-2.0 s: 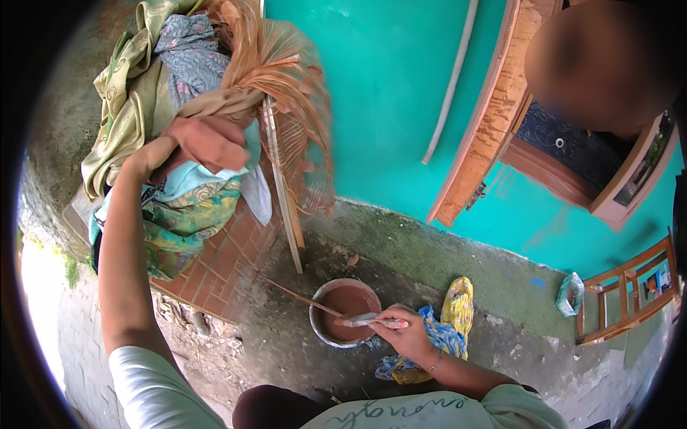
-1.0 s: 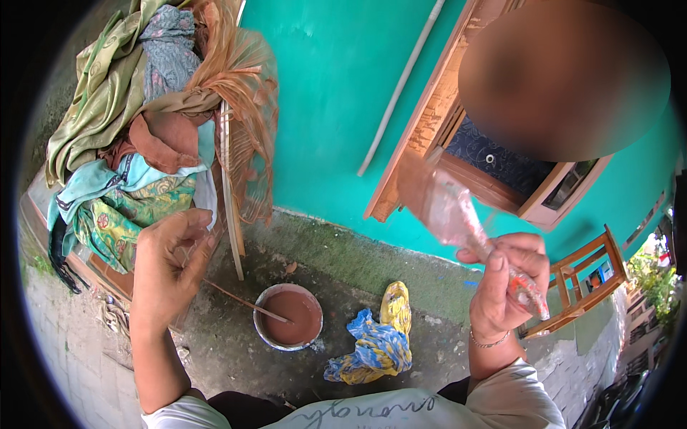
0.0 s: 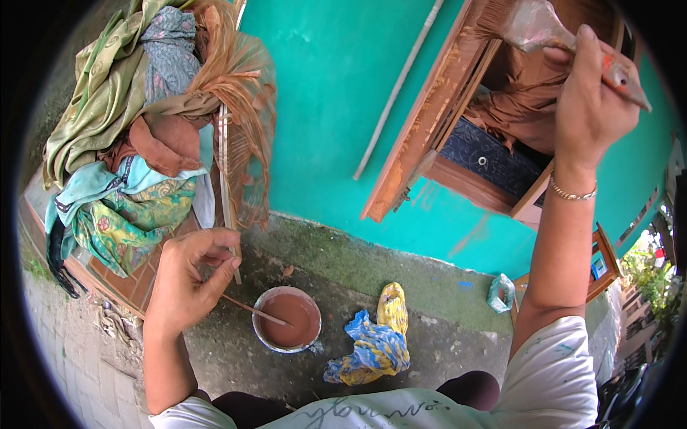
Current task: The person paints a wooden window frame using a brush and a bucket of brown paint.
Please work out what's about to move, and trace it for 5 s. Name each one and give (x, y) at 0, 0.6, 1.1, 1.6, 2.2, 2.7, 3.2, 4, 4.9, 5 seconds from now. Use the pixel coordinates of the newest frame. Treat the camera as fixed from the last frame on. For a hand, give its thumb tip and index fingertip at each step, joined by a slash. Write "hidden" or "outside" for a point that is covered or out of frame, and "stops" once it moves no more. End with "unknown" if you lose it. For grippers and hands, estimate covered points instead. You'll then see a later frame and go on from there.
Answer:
wide paintbrush: (556, 39) (388, 256) (490, 180) (478, 132) (412, 175) (446, 125) (454, 83) hidden (602, 51) (567, 65)
left hand: (232, 262)/(232, 244) (231, 271)/(231, 249) (231, 276)/(231, 253) (231, 278)/(230, 255) (232, 279)/(229, 257) (235, 282)/(232, 260) (243, 279)/(243, 259) (249, 279)/(249, 258) (257, 283)/(259, 261) (258, 284)/(259, 261)
right hand: (577, 34)/(578, 39) (388, 281)/(398, 278) (486, 194)/(504, 203) (473, 130)/(492, 136) (393, 246)/(400, 229) (445, 142)/(460, 130) (448, 142)/(446, 127) unknown

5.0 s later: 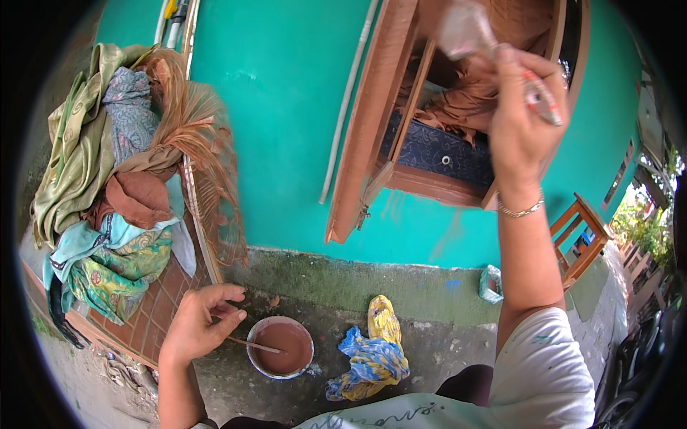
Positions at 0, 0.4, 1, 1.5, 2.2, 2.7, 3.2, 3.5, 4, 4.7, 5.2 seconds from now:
wide paintbrush: (487, 49) (410, 250) (467, 94) (479, 70) (351, 327) (400, 284) (429, 212) (421, 194) (413, 224) (422, 193) (423, 185)
left hand: (242, 316)/(239, 294) (248, 301)/(247, 288) (281, 293)/(279, 273) (311, 367)/(306, 348) (279, 361)/(272, 341) (248, 345)/(242, 329) (280, 319)/(262, 296) (280, 338)/(265, 318) (266, 341)/(249, 322) (254, 340)/(245, 322) (253, 338)/(245, 322)
right hand: (496, 60)/(505, 68) (415, 260)/(429, 260) (475, 77)/(479, 93) (485, 69)/(488, 85) (369, 301)/(365, 311) (422, 262)/(415, 266) (444, 213)/(441, 212) (420, 195)/(421, 194) (416, 228)/(419, 225) (422, 192)/(423, 193) (424, 185)/(423, 188)

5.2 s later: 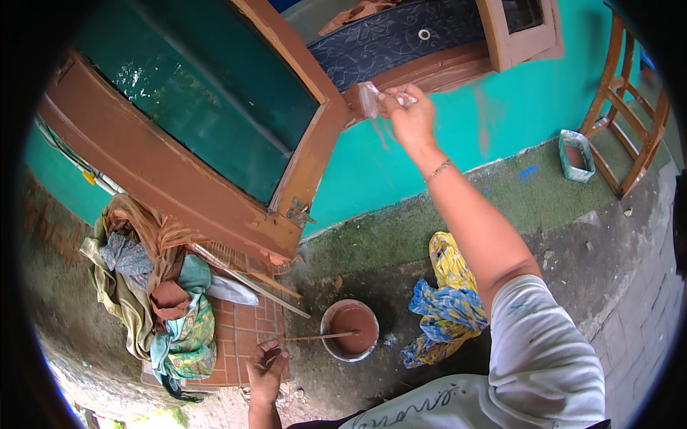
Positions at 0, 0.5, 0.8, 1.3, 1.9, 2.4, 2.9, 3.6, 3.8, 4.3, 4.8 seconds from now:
wide paintbrush: (378, 100) (360, 123) (338, 172) (374, 106) (377, 90) (371, 88) (362, 106) (366, 94) (356, 98) (356, 105) (345, 136)
left hand: (286, 355)/(278, 343) (294, 352)/(284, 340) (294, 354)/(285, 342) (294, 356)/(285, 344) (298, 358)/(288, 344) (296, 360)/(286, 347) (299, 358)/(289, 344) (297, 363)/(288, 348) stops
right hand: (377, 100)/(382, 102) (367, 130)/(372, 127) (340, 184)/(345, 176) (375, 111)/(378, 106) (394, 69)/(393, 75) (386, 69)/(386, 76) (373, 86)/(376, 91) (370, 91)/(373, 88) (361, 98)/(361, 94) (364, 110)/(362, 105) (354, 137)/(352, 131)

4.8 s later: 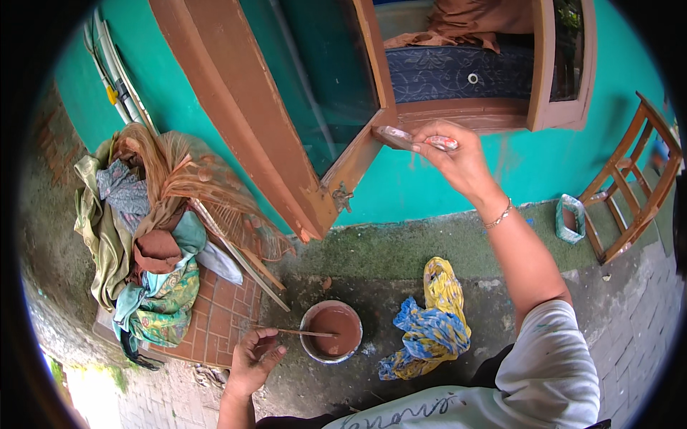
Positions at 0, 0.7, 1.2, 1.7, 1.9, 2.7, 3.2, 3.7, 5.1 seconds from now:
wide paintbrush: (411, 140) (372, 198) (394, 155) (384, 157) (403, 140) (428, 121) (403, 140) (432, 97) outside
right hand: (418, 145)/(419, 139) (386, 226)/(382, 222) (400, 172)/(400, 167) (397, 170)/(394, 162) (411, 154)/(410, 147) (432, 128)/(432, 125) (413, 141)/(413, 134) (437, 94)/(438, 91) outside

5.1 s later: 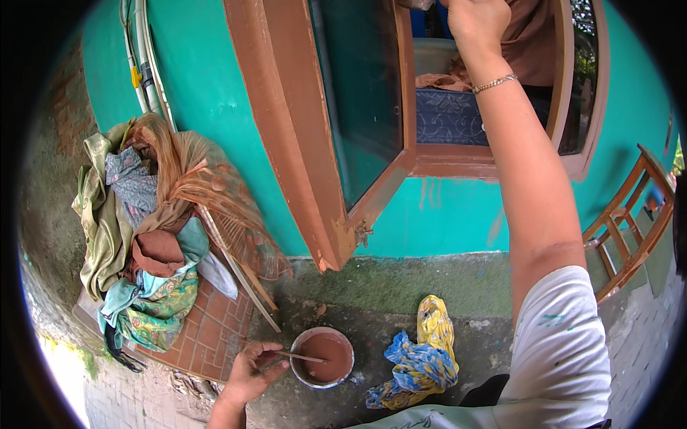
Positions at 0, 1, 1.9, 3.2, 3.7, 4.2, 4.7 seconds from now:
wide paintbrush: (427, 2) (437, 141) (438, 103) (442, 200) (439, 164) (436, 177) (419, 206)
right hand: outside (438, 140)/(442, 142) (442, 104)/(445, 106) (454, 200)/(457, 197) (451, 157)/(455, 160) (448, 171)/(452, 173) (436, 206)/(440, 205)

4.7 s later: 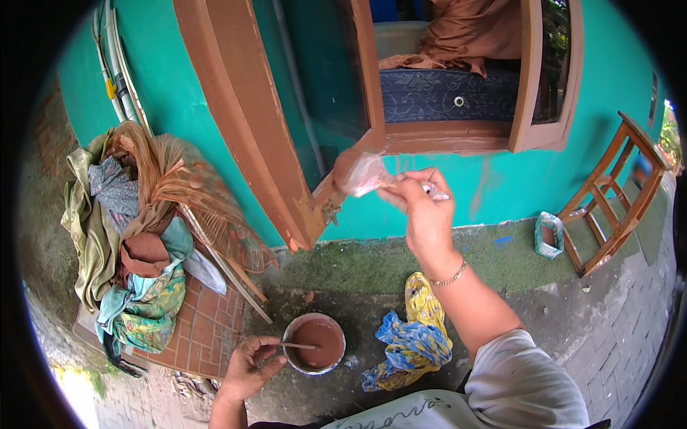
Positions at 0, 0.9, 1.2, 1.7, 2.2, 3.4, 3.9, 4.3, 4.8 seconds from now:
wide paintbrush: (384, 180) (376, 209) (425, 165) (379, 197) (383, 214) (385, 204) (394, 203) (396, 188) (387, 195)
left hand: (285, 362)/(277, 343) (281, 365)/(275, 347) (276, 361)/(268, 343) (273, 367)/(264, 349) stops
right hand: (402, 178)/(405, 177) (400, 203)/(404, 202) (443, 162)/(443, 163) (385, 191)/(384, 189) (389, 215)/(387, 211) (413, 192)/(407, 196) (425, 193)/(417, 196) (426, 185)/(424, 185) (412, 200)/(413, 195)

